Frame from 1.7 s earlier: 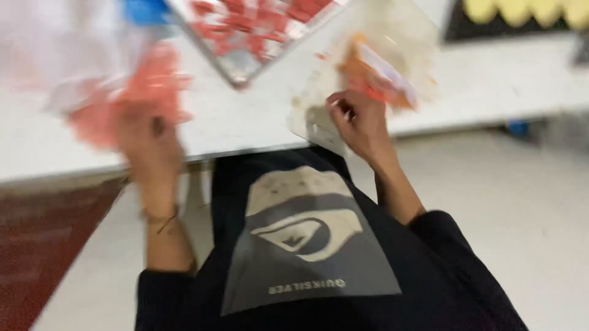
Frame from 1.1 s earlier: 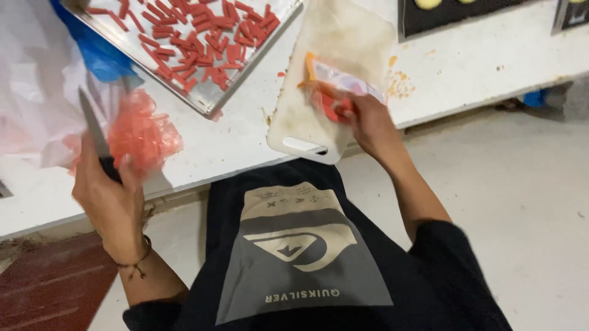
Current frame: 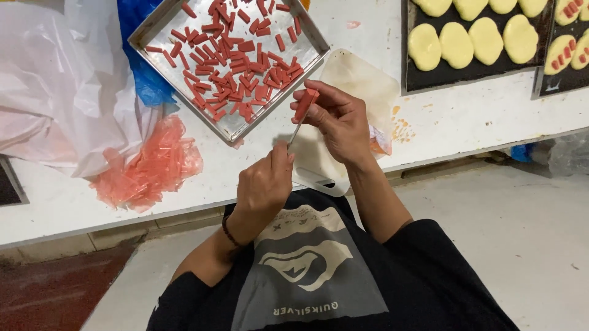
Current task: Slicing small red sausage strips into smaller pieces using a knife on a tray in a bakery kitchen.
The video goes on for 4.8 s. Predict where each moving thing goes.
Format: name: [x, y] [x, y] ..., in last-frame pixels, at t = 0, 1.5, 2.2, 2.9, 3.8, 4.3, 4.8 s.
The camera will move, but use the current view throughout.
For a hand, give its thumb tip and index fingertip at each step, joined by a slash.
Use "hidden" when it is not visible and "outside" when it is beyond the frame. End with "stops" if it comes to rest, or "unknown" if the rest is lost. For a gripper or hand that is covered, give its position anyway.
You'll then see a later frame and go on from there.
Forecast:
black-handled knife: [294, 137] [296, 122] [301, 116] [303, 126] [289, 119] [279, 126] [267, 120]
red sausage: [305, 105] [314, 89] [316, 92] [314, 96] [313, 92] [311, 113] [294, 107]
left hand: [291, 152]/[288, 143] [295, 129]/[291, 133] [301, 122]/[294, 126] [302, 137]/[295, 138] [296, 138]/[290, 147] [259, 133]/[254, 132] [239, 122]/[244, 122]
right hand: [308, 107]/[308, 81] [313, 93]/[314, 75] [313, 96]/[314, 80] [317, 104]/[310, 83] [317, 94]/[306, 80] [309, 124]/[298, 107] [288, 122]/[284, 104]

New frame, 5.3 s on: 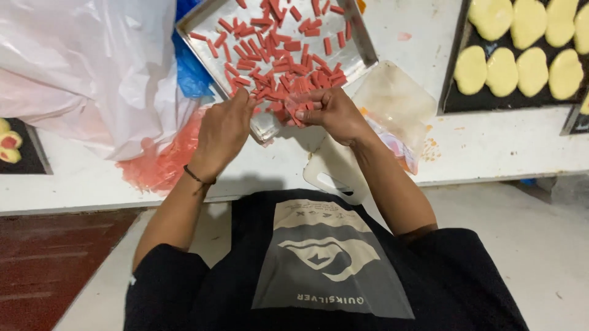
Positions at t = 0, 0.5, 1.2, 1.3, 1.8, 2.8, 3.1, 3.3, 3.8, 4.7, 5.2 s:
black-handled knife: [262, 101] [291, 74] [291, 72] [283, 65] [266, 60] [139, 162] [164, 158] [292, 139] [352, 151] [345, 150] [342, 128]
red sausage: [296, 109] [307, 128] [309, 111] [308, 106] [305, 91] hidden hidden hidden hidden hidden hidden
red sausage: hidden hidden hidden hidden hidden hidden [395, 5] [368, 86] [370, 125] [364, 125] [357, 111]
left hand: [256, 101]/[245, 109] [313, 116]/[296, 105] [311, 99]/[303, 102] [318, 96]/[311, 99] [292, 82]/[289, 89] [182, 161]/[166, 170] [194, 178]/[186, 164] [303, 158]/[297, 153] [350, 169]/[342, 159] [344, 167]/[335, 169] [341, 139]/[336, 124]
right hand: [296, 115]/[292, 99] [301, 138]/[288, 118] [310, 119]/[311, 88] [316, 103]/[319, 84] [309, 77]/[319, 87] outside outside [381, 85]/[378, 49] [378, 126]/[380, 98] [373, 126]/[385, 92] [368, 106]/[363, 90]

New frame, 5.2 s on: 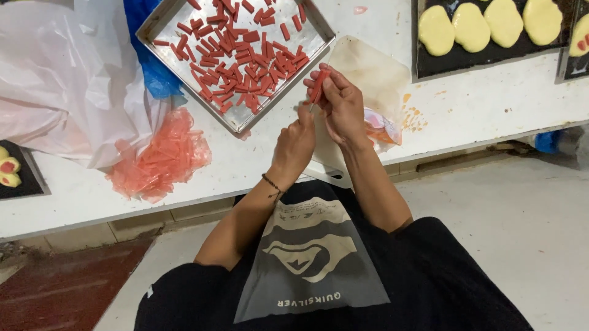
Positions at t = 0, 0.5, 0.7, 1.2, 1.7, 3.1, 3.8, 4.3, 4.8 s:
black-handled knife: [310, 109] [304, 89] [311, 98] [315, 93] [313, 74] [284, 94] [266, 101] [233, 82] [257, 50]
red sausage: [318, 86] [327, 76] [329, 74] [327, 71] [336, 62] [318, 75] [292, 82] [251, 75] [267, 81]
left hand: [311, 120]/[304, 106] [305, 109]/[302, 114] [311, 117]/[304, 121] [310, 109]/[308, 111] [311, 94]/[309, 109] [267, 104]/[266, 100] [250, 108]/[249, 110] [215, 92]/[219, 90] [278, 79]/[262, 67]
right hand: [325, 78]/[320, 66] [333, 71]/[325, 60] [330, 71]/[330, 54] [330, 65]/[331, 48] [341, 60]/[339, 43] [319, 85]/[313, 60] [292, 97]/[285, 76] [256, 80]/[248, 69] [265, 96]/[255, 84]

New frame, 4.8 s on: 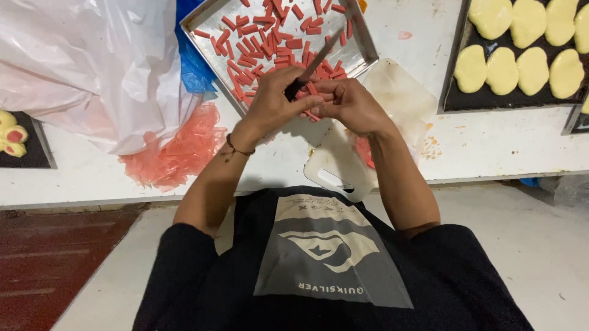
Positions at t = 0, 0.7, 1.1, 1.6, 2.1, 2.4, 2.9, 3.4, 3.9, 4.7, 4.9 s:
black-handled knife: [311, 67] [297, 78] [300, 98] [294, 70] [277, 68] [263, 75] [236, 100] [283, 89] [302, 121] [229, 83] [279, 121]
red sausage: [315, 99] [314, 99] [314, 102] [313, 96] [323, 100] [316, 98] [311, 105] [312, 120] [322, 121] [310, 107] [299, 119]
left hand: [326, 100]/[312, 84] [317, 116]/[310, 93] [328, 118]/[319, 101] [325, 97]/[315, 89] [319, 91]/[321, 94] [309, 95]/[311, 98] [283, 105]/[288, 107] [302, 117]/[304, 114] [317, 117]/[315, 113] [262, 101]/[263, 93] [305, 128]/[298, 120]
right hand: [309, 113]/[301, 99] [315, 100]/[319, 96] [308, 108]/[311, 107] [321, 85]/[317, 87] [312, 108]/[328, 97] [330, 103]/[339, 94] [324, 98]/[333, 95] [316, 124]/[325, 107] [324, 113]/[326, 108] [308, 110]/[305, 84] [296, 131]/[301, 108]

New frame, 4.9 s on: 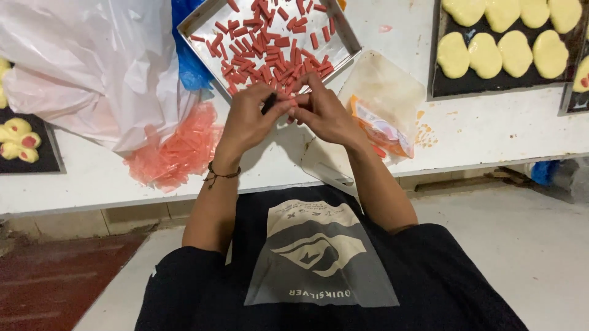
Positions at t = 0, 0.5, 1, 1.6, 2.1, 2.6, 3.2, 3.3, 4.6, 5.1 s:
black-handled knife: [270, 101] [263, 69] [163, 127] [282, 79] [365, 113] [365, 124] [354, 110] [358, 110] [359, 98] [369, 105]
red sausage: [288, 99] [307, 67] hidden hidden hidden hidden hidden hidden hidden hidden
red sausage: hidden hidden hidden [333, 52] [376, 84] [372, 102] [374, 100] [377, 99] [387, 83] [388, 79]
left hand: [294, 106]/[288, 100] [278, 70]/[268, 74] [178, 146]/[173, 149] [279, 115]/[276, 76] [353, 136]/[362, 110] [358, 138]/[366, 115] [347, 124]/[339, 119] [354, 123]/[346, 126] [357, 108]/[347, 115] [370, 115]/[358, 117]
right hand: [287, 113]/[290, 90] [300, 77]/[302, 55] outside [337, 49]/[342, 10] [379, 88]/[384, 60] [379, 99]/[378, 78] [377, 100]/[378, 82] [379, 97]/[380, 82] [391, 80]/[390, 66] [393, 85]/[390, 63]

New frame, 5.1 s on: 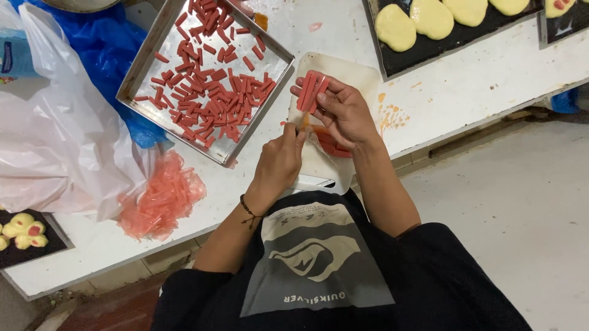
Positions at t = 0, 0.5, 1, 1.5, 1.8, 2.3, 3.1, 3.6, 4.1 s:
black-handled knife: [303, 121] [303, 118] [297, 111] [269, 123] [264, 127] [252, 127] [228, 104] [213, 89] [218, 86]
red sausage: [312, 91] [309, 87] [303, 84] [294, 105] [286, 109] [273, 111] [218, 115] [232, 125] [248, 118]
left hand: [304, 132]/[299, 133] [305, 128]/[299, 132] [294, 121]/[305, 133] [245, 136]/[251, 130] [235, 140]/[239, 143] [228, 139]/[233, 139] [230, 129]/[208, 99] [227, 111]/[224, 113] [241, 120]/[234, 107]
right hand: [317, 97]/[310, 74] [316, 89]/[307, 69] [304, 87]/[301, 65] [298, 115]/[287, 91] [287, 120]/[274, 97] [272, 124]/[265, 107] [221, 130]/[217, 124] [230, 134]/[219, 127] [245, 126]/[232, 114]

